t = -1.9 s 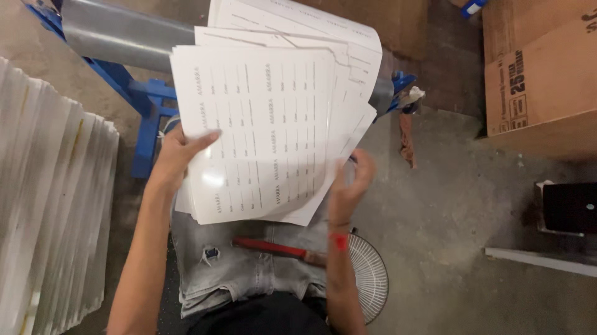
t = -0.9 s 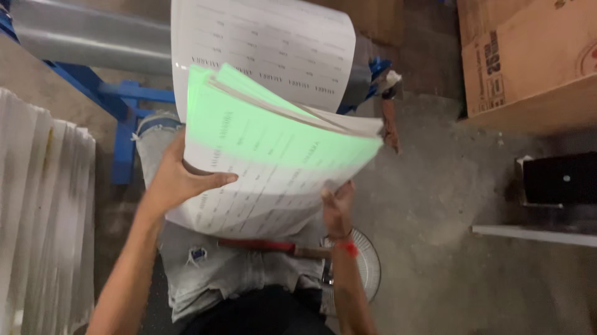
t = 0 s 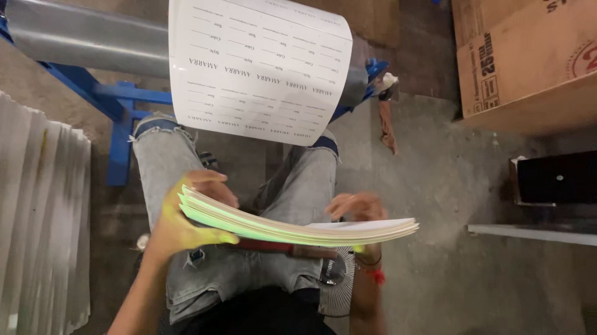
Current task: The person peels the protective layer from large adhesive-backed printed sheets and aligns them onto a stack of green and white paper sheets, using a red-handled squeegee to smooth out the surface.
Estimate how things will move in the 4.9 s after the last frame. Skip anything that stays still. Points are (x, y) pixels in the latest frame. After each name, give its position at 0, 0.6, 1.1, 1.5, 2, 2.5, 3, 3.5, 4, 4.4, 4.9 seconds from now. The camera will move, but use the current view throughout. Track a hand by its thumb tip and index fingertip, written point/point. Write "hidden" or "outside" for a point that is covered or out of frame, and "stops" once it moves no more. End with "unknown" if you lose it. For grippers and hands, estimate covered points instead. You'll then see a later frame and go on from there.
stack of white printed label sheets: (294, 231) (303, 221) (290, 197) (280, 192) (338, 197) (275, 158) (317, 122) (259, 81) (278, 65) (298, 60) (290, 99)
left hand: (239, 243)/(226, 181) (220, 161)/(223, 192) (227, 210)/(224, 173) (236, 218)/(232, 186) (135, 178)/(215, 176) (223, 182)/(218, 152) (254, 157)/(245, 142) (285, 105)/(289, 98) (290, 119)/(282, 110) (298, 93)/(266, 25) (264, 63)/(263, 38)
right hand: (357, 231)/(352, 199) (415, 205)/(388, 182) (398, 181)/(387, 164) (306, 217)/(323, 181) (412, 237)/(421, 220) (332, 194)/(333, 177) (352, 160)/(372, 142) (260, 122)/(228, 69) (287, 33)/outside (323, 69)/(329, 58) (317, 145)/(308, 131)

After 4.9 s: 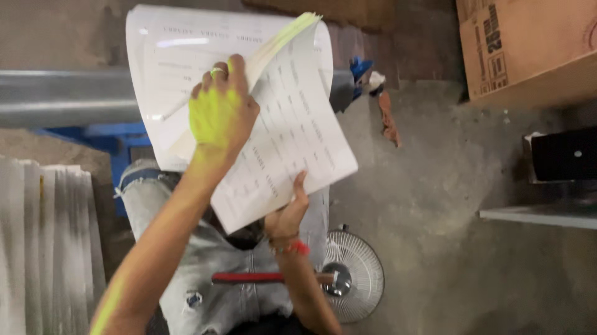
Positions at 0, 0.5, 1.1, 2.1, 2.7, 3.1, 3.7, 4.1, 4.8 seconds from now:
stack of white printed label sheets: (271, 130) (250, 199) (275, 173) (58, 308) outside outside outside (47, 299) outside
left hand: (237, 99)/(233, 75) (180, 216)/(175, 200) (191, 225)/(189, 201) outside outside outside outside outside outside
right hand: (305, 173)/(296, 157) (318, 207)/(321, 201) (311, 229)/(313, 210) (163, 265)/(157, 243) (77, 315)/(68, 271) outside outside (133, 271)/(123, 230) outside

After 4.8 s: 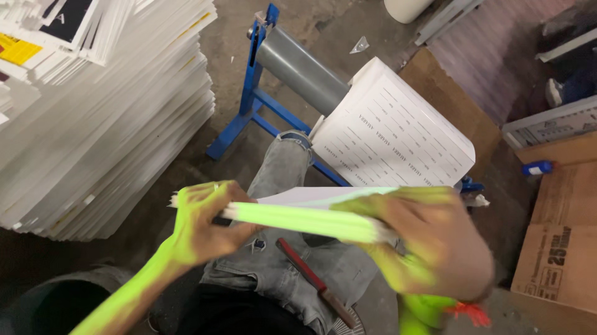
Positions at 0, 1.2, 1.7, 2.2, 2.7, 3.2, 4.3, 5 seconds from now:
stack of white printed label sheets: (303, 214) (298, 145) (256, 75) outside outside outside hidden hidden
red blade tool with brown handle: (315, 282) (315, 282) (315, 282) (315, 282) (315, 282) (315, 282) (282, 264) (288, 237)
left hand: (264, 224)/(247, 209) (212, 185)/(205, 143) (182, 193)/(175, 166) outside outside outside (309, 124)/(311, 105) unknown
right hand: (351, 239)/(345, 203) (355, 182)/(372, 170) (318, 125)/(322, 102) (221, 136)/(216, 138) (269, 169)/(266, 173) (283, 176)/(281, 183) (286, 284)/(295, 267) (313, 249)/(303, 251)

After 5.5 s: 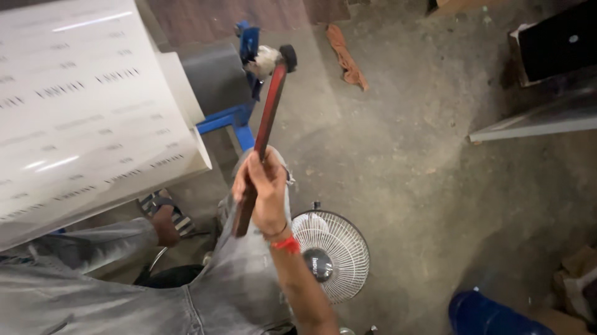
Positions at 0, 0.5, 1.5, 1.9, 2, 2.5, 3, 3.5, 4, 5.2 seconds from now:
red blade tool with brown handle: (261, 144) (188, 172) (116, 240) (160, 253) (176, 244) (103, 291) (145, 249) (108, 260) (113, 265) (81, 267)
roll of laminated printed sheets: hidden (16, 143) outside outside outside outside outside outside outside outside
bunch of loose glossy printed sheets: hidden hidden outside outside outside (33, 107) outside outside outside outside
right hand: (253, 156)/(247, 166) (201, 158)/(193, 161) (174, 188)/(137, 200) (202, 202)/(182, 213) (216, 195)/(193, 206) (164, 194)/(146, 225) (197, 177)/(176, 200) (177, 159)/(164, 185) (172, 182)/(167, 207) (148, 201)/(143, 226)

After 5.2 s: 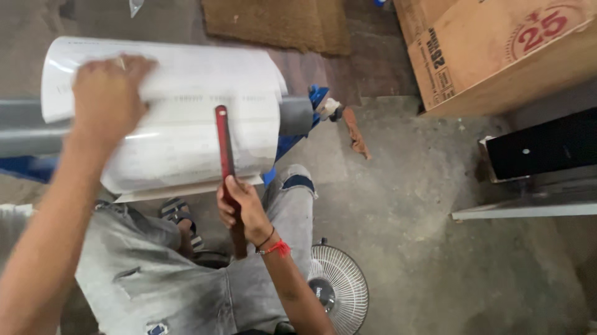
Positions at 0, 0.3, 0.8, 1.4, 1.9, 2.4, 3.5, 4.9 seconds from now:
red blade tool with brown handle: (229, 181) (260, 182) (273, 181) (230, 200) (265, 174) (216, 186) (199, 189) (286, 185)
roll of laminated printed sheets: (191, 130) (192, 130) (198, 136) (192, 143) (187, 137) (196, 132) hidden (182, 144)
bunch of loose glossy printed sheets: (163, 73) (165, 65) (182, 79) (168, 91) (166, 79) (170, 75) (171, 85) (183, 92)
left hand: (148, 101)/(153, 68) (154, 75)/(158, 61) (174, 99)/(172, 67) (171, 138)/(166, 92) (162, 112)/(155, 79) (149, 112)/(152, 76) (169, 151)/(175, 110) (176, 123)/(174, 84)
right hand: (235, 179)/(225, 197) (271, 176)/(248, 184) (274, 170)/(273, 172) (228, 188)/(226, 187) (268, 159)/(266, 159) (216, 189)/(214, 184) (195, 184)/(195, 186) (283, 191)/(279, 191)

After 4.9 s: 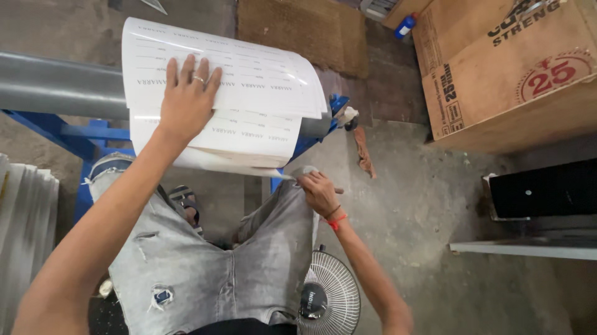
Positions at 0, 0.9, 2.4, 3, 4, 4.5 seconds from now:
red blade tool with brown handle: (303, 181) (284, 185) (236, 215) (255, 218) (239, 198) (254, 203)
roll of laminated printed sheets: (215, 126) (230, 152) hidden (225, 125) (232, 128) (236, 130)
bunch of loose glossy printed sheets: (224, 76) (224, 101) (211, 101) (197, 62) (206, 88) (183, 72)
left hand: (211, 105)/(218, 67) (210, 133)/(217, 100) (199, 170)/(200, 130) (184, 76)/(186, 59) (186, 121)/(194, 93) (164, 111)/(169, 88)
right hand: (300, 187)/(296, 186) (285, 190)/(274, 187) (225, 202)/(226, 204) (249, 216)/(252, 219) (230, 190)/(233, 192) (249, 202)/(251, 207)

